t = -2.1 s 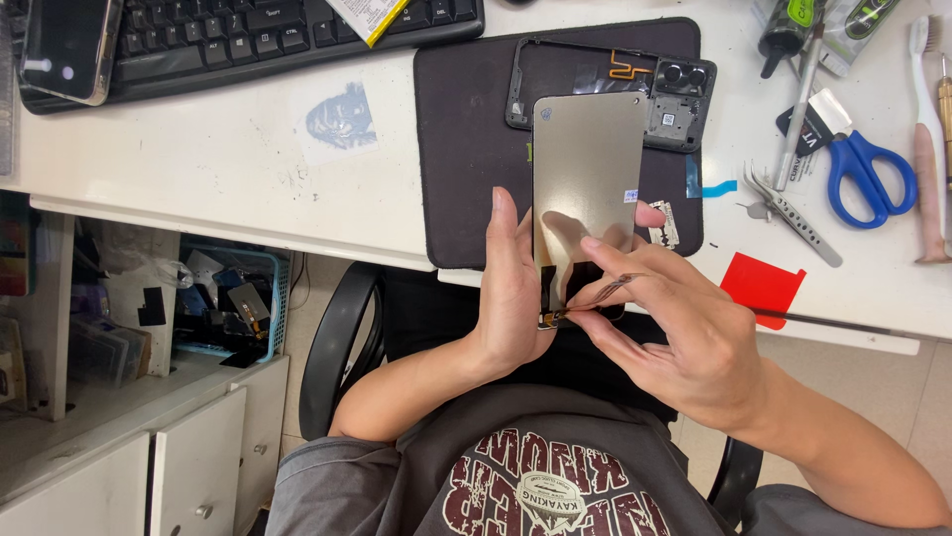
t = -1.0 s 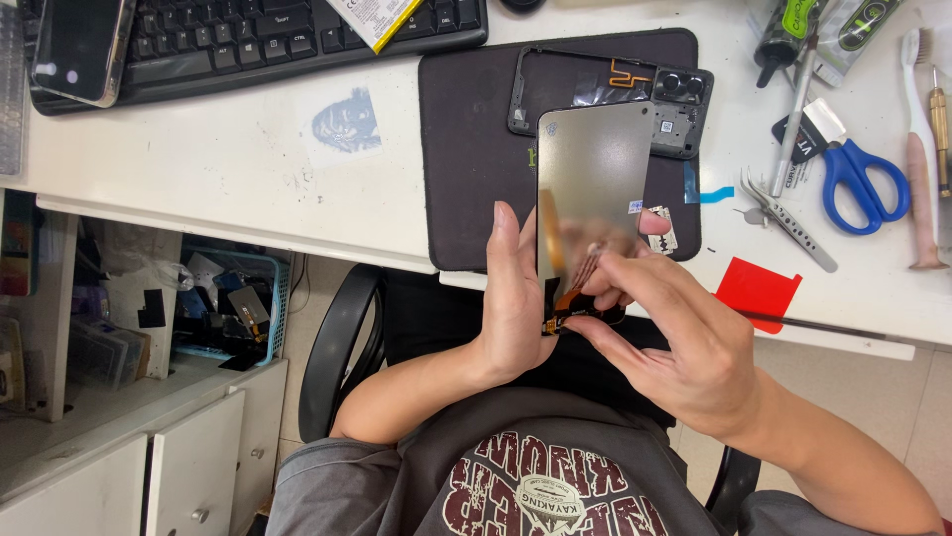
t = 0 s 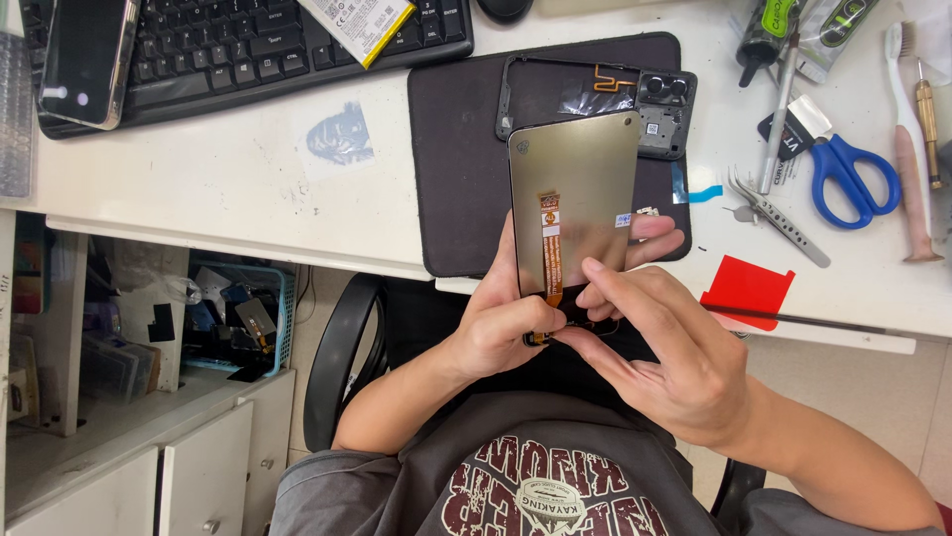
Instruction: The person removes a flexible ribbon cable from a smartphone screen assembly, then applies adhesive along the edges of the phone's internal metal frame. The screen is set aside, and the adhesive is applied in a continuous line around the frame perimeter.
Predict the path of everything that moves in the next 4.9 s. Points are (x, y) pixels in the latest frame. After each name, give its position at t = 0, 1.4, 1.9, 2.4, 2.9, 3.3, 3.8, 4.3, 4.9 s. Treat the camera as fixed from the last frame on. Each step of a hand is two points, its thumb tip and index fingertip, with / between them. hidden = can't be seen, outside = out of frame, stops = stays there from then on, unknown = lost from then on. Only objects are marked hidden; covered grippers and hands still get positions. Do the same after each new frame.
phone screen assembly with ribbon cable: (573, 223) (604, 255) (602, 245) (606, 233) (447, 127) (598, 261) (545, 254) (462, 249) (373, 190)
left hand: (549, 320)/(597, 172) (581, 306)/(589, 233) (560, 324)/(589, 229) (574, 292)/(593, 223) (450, 226)/(456, 131) (561, 307)/(583, 238) (521, 311)/(515, 240) (388, 253)/(367, 177) (352, 199)/(353, 141)
right hand: (567, 333)/(592, 262) (599, 258)/(607, 230) (596, 218)/(598, 196) (600, 212)/(609, 180) (732, 177)/(747, 142) (630, 351)/(619, 271) (587, 299)/(581, 234) (508, 283)/(495, 221) (705, 48)/outside

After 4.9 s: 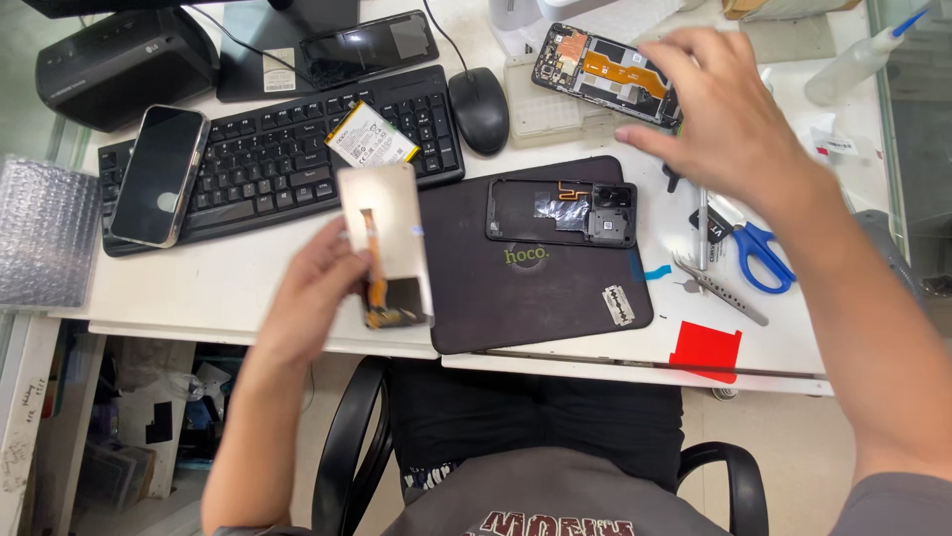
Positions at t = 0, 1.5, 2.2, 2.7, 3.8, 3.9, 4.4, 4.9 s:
phone screen assembly with ribbon cable: (387, 246) (290, 188) stops
phone internal metal frame: (613, 74) (557, 288) (522, 292) (526, 288) (534, 284) (533, 283) (544, 284) (546, 285)
silver craft knife: (702, 226) (702, 226) (702, 226) (702, 226) (717, 358) (659, 346) (661, 322) (662, 321)
left hand: (366, 259)/(367, 216) (516, 318)/(519, 231) (500, 321)/(496, 234) (506, 322)/(501, 240) (486, 322)/(491, 254) (487, 322)/(491, 252) (489, 323)/(492, 261) (490, 323)/(493, 266)
right hand: (625, 141)/(648, 49) (585, 313)/(573, 235) (697, 350)/(709, 299) (722, 289)/(732, 265) (707, 333)/(694, 320) (633, 327)/(645, 316) (593, 311)/(627, 272) (592, 308)/(617, 286)

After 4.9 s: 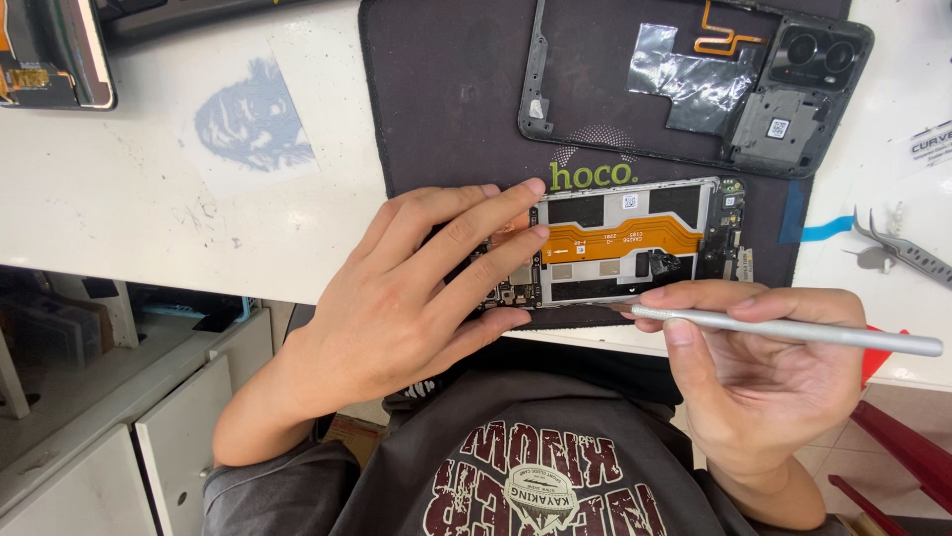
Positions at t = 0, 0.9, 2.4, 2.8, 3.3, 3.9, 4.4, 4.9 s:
phone internal metal frame: (607, 244) (602, 247) (599, 247) (602, 247) (600, 245) (607, 242) (606, 249) (598, 264)
silver craft knife: (785, 329) (766, 332) (751, 316) (758, 315) (713, 316) (777, 325) (794, 364) (781, 386)
right hand: (685, 312)/(751, 299) (674, 313)/(738, 298) (664, 306)/(713, 285) (669, 306)/(718, 296) (643, 319)/(684, 303) (681, 316)/(734, 292) (701, 336)/(727, 317) (677, 359)/(700, 335)

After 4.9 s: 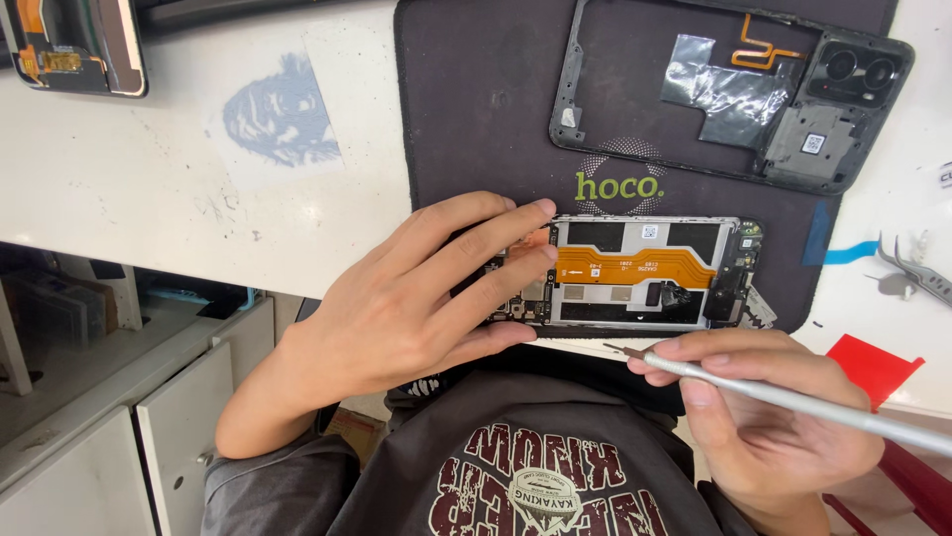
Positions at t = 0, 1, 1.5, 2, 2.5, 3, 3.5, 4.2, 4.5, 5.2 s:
phone internal metal frame: (617, 271) (644, 288) (660, 266) (628, 290) (667, 264) (677, 263) (696, 273) (714, 353) stops
silver craft knife: (796, 400) (765, 346) (771, 315) outside outside outside outside stops
double-edged razor blade: (757, 308) (759, 294) (760, 285) (908, 257) outside outside outside outside outside hidden
white checkered glue tube: hidden outside outside outside outside outside outside outside (889, 479) outside
white glue cap with pin: hidden hidden hidden hidden hidden hidden hidden (655, 459) (619, 387) (613, 382)
left hand: (519, 339)/(539, 249) (522, 344)/(541, 232) (541, 295)/(555, 205) (515, 232)/(523, 213) (570, 325)/(575, 181) (576, 312)/(566, 188) (572, 330)/(568, 189) (638, 460)/(637, 406) (632, 409)/(599, 372) (624, 381)/(607, 334)
right hand: (691, 369)/(716, 346) (733, 311)/(769, 279) (717, 289)/(782, 263) (932, 278)/outside outside outside outside (746, 485)/(756, 441) (709, 390)/(695, 357) outside/(784, 272)

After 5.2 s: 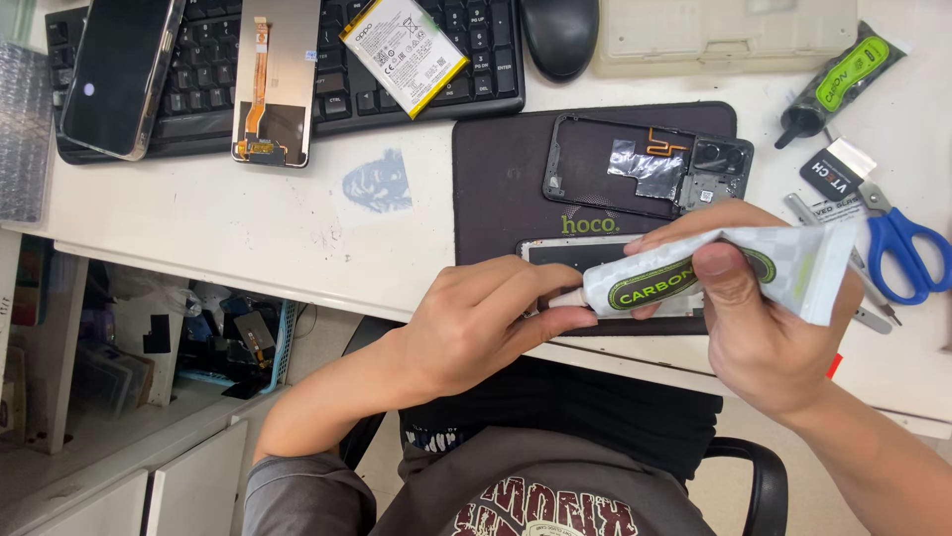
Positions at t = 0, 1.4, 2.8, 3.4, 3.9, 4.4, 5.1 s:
phone internal metal frame: (610, 261) (610, 261) (582, 272) (567, 276) (565, 274) (564, 277) (578, 270)
white checkered glue tube: (714, 274) (716, 231) (624, 248) (602, 257) (598, 259) (593, 264) (589, 268)
white glue cap with pin: (567, 301) (480, 196) (486, 150) stops
left hand: (579, 321)/(567, 285) (494, 211)/(488, 185) (533, 348)/(519, 245) stops
right hand: (711, 253)/(659, 245) (644, 240)/(651, 219) (570, 236)/(585, 241) (561, 239)/(576, 243) (561, 241)/(580, 240) (558, 247)/(575, 243) (551, 254)/(565, 243)

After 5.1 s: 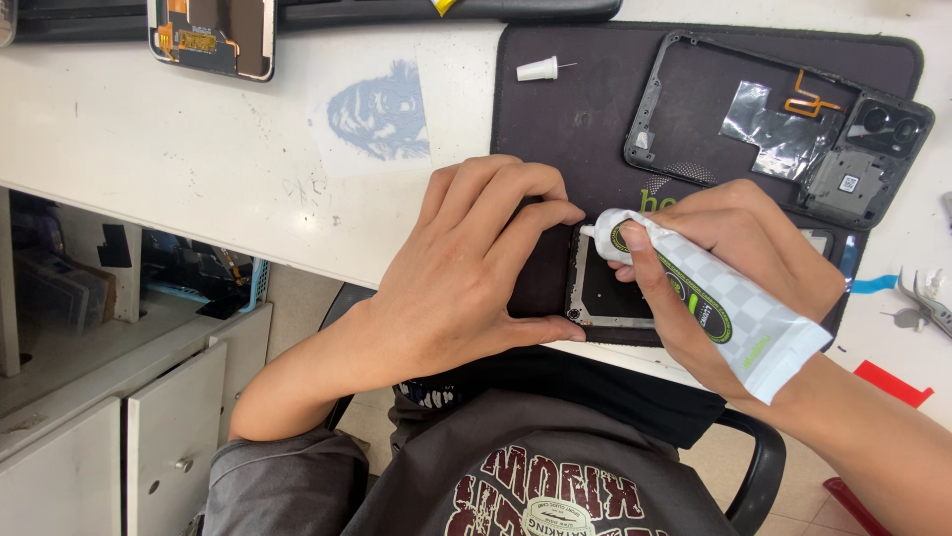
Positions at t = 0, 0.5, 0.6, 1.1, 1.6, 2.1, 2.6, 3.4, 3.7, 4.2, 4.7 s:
phone internal metal frame: (677, 283) (694, 279) stops
white checkered glue tube: (708, 295) (706, 296) (707, 297) (705, 302) (705, 301) (710, 296) (705, 302) (700, 309) (699, 312) (697, 318) (693, 326)
right hand: (618, 237)/(640, 224) (617, 238)/(639, 225) (616, 243)/(642, 228) (619, 248)/(643, 229) (621, 246)/(645, 227) (620, 239)/(647, 220) (619, 246)/(642, 226) (619, 261)/(638, 239) (621, 263)/(638, 241) (620, 272)/(634, 246) (616, 276)/(625, 253)

